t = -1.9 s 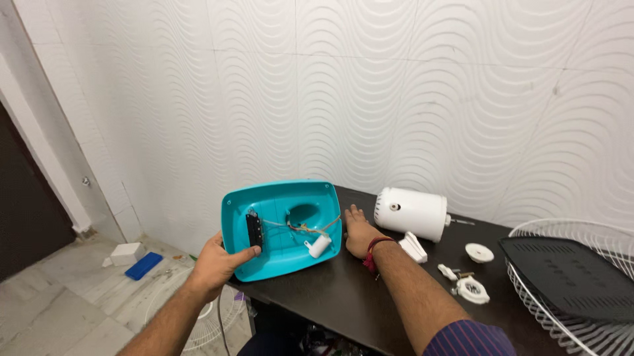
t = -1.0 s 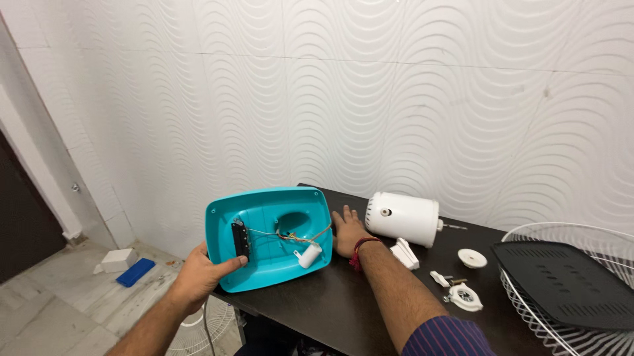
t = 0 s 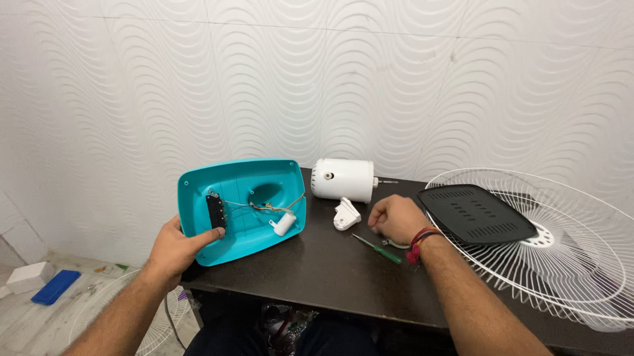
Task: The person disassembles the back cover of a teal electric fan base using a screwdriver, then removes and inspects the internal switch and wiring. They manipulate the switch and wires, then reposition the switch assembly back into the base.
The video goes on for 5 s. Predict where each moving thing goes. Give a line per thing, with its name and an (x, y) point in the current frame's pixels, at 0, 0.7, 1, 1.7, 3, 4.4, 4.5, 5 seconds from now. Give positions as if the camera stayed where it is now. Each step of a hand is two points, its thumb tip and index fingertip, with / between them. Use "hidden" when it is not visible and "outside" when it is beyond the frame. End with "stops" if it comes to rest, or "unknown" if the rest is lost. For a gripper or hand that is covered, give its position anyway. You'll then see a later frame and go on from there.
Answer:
teal fan base: (243, 210) (256, 211) (270, 215) (297, 217) (291, 217) stops
black switch assembly with white buttons: (216, 213) (230, 216) (244, 221) (272, 228) (334, 236) (308, 253) stops
wire bundle with white capacitor: (279, 216) (286, 220) (298, 225) (326, 227) (318, 231) (329, 239) stops
left hand: (221, 234)/(207, 221) (234, 239)/(224, 222) (246, 246)/(238, 227) (258, 237)/(261, 228) (326, 254)/(318, 244) (312, 252)/(317, 238) (312, 253)/(317, 240) (307, 250)/(314, 240)
right hand: (381, 224)/(374, 225) (328, 268)/(328, 261) (308, 270)/(311, 253) (271, 246)/(275, 236) (341, 253)/(323, 250) (335, 248)/(336, 231) (332, 252)/(335, 231) (332, 251)/(341, 238)

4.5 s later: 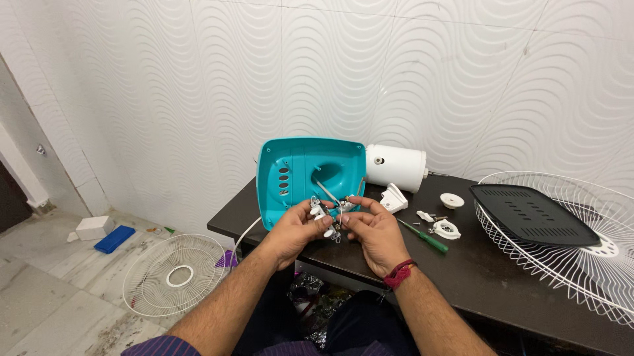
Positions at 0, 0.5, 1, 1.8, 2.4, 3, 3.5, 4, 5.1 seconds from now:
black switch assembly with white buttons: (325, 220) (324, 219) (322, 219) (323, 230) (334, 237) (335, 236) (337, 240) (336, 237) (340, 241)
left hand: (330, 217)/(333, 207) (326, 214)/(330, 206) (324, 213)/(330, 206) (339, 236)/(339, 218) (341, 232)/(341, 234) (347, 232)/(343, 228) (338, 222)/(334, 224) (333, 231)/(334, 216) (334, 235)/(337, 231)
right hand: (348, 217)/(350, 200) (349, 217)/(356, 206) (359, 210)/(366, 205) (352, 219)/(354, 212) (362, 212)/(368, 208) (350, 220)/(355, 216) (358, 216)/(363, 212) (355, 219)/(360, 214) (353, 216)/(351, 216)

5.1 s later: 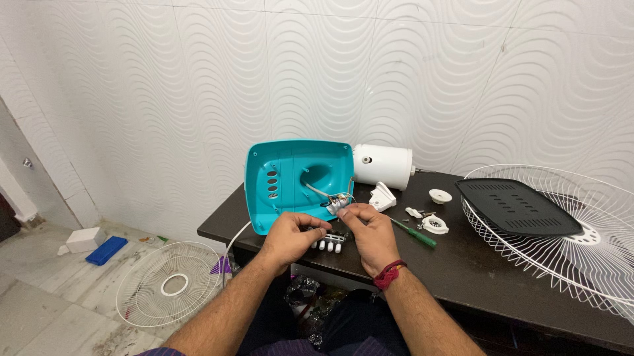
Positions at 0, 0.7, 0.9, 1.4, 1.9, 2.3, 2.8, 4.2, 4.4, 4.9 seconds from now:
black switch assembly with white buttons: (330, 240) (334, 233) (331, 230) (333, 232) (331, 228) (332, 231) (327, 226) stops
left hand: (324, 235)/(327, 231) (331, 226)/(331, 228) (323, 222)/(325, 226) (332, 227)/(333, 227) (329, 221)/(325, 215) (332, 225)/(334, 227) (325, 239)/(328, 209) (325, 229)/(323, 198) (323, 225)/(321, 198) (329, 226)/(330, 215)
right hand: (342, 215)/(340, 216) (335, 218)/(334, 219) (345, 213)/(342, 212) (335, 221)/(331, 218) (341, 214)/(338, 212) (331, 221)/(330, 221) (344, 219)/(339, 201) (338, 227)/(344, 211) (343, 229)/(342, 212) (342, 206)/(341, 210)

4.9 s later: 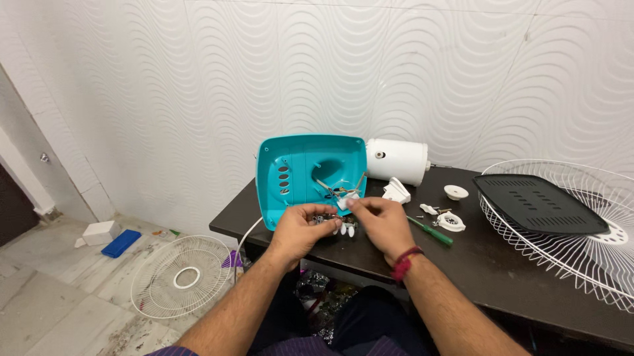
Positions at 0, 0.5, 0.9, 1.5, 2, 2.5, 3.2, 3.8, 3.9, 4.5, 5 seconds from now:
black switch assembly with white buttons: (337, 222) (335, 224) (310, 218) (321, 225) (318, 212) (310, 207) (315, 207) (327, 218) (327, 219) stops
left hand: (337, 224)/(337, 213) (328, 214)/(320, 203) (299, 192)/(317, 199) (316, 207)/(312, 198) (324, 218)/(319, 196) (309, 206)/(304, 185) (316, 213)/(317, 190) (320, 222)/(328, 207) (319, 223)/(329, 206) (319, 225)/(329, 214) (320, 226)/(326, 219)
right hand: (349, 203)/(349, 207) (343, 199)/(336, 193) (334, 217)/(332, 211) (338, 216)/(325, 202) (339, 208)/(333, 203) (341, 209)/(332, 202) (344, 219)/(342, 217) (345, 223)/(342, 217) (343, 222)/(340, 216) (343, 221)/(342, 215) (346, 220)/(350, 213)

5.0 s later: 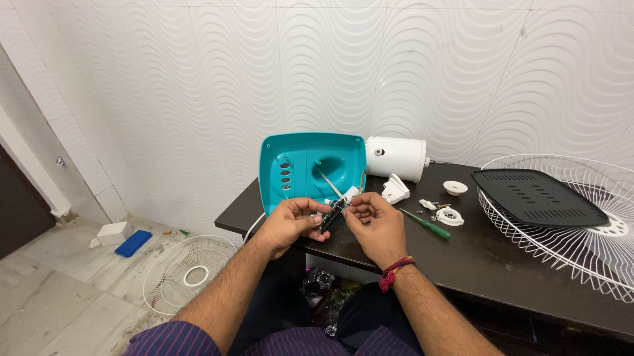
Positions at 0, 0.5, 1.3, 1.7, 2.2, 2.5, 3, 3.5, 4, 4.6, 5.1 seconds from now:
right hand: (346, 212)/(350, 205) (345, 213)/(351, 206) (345, 214)/(345, 203) (344, 216)/(342, 203) (343, 215)/(339, 205) (344, 216)/(341, 206) (343, 216)/(341, 210) (343, 216)/(343, 210) (344, 218)/(348, 216) (373, 214)/(382, 186) (352, 208)/(345, 201)

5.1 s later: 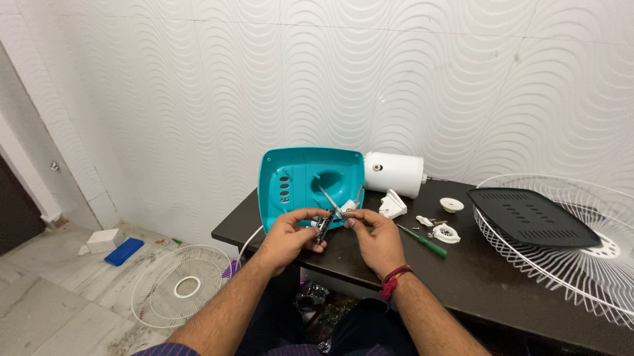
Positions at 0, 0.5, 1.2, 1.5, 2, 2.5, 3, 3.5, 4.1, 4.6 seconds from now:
right hand: (350, 221)/(344, 214) (350, 219)/(345, 215) (350, 216)/(351, 214) (343, 223)/(340, 218) (333, 232)/(334, 229) stops

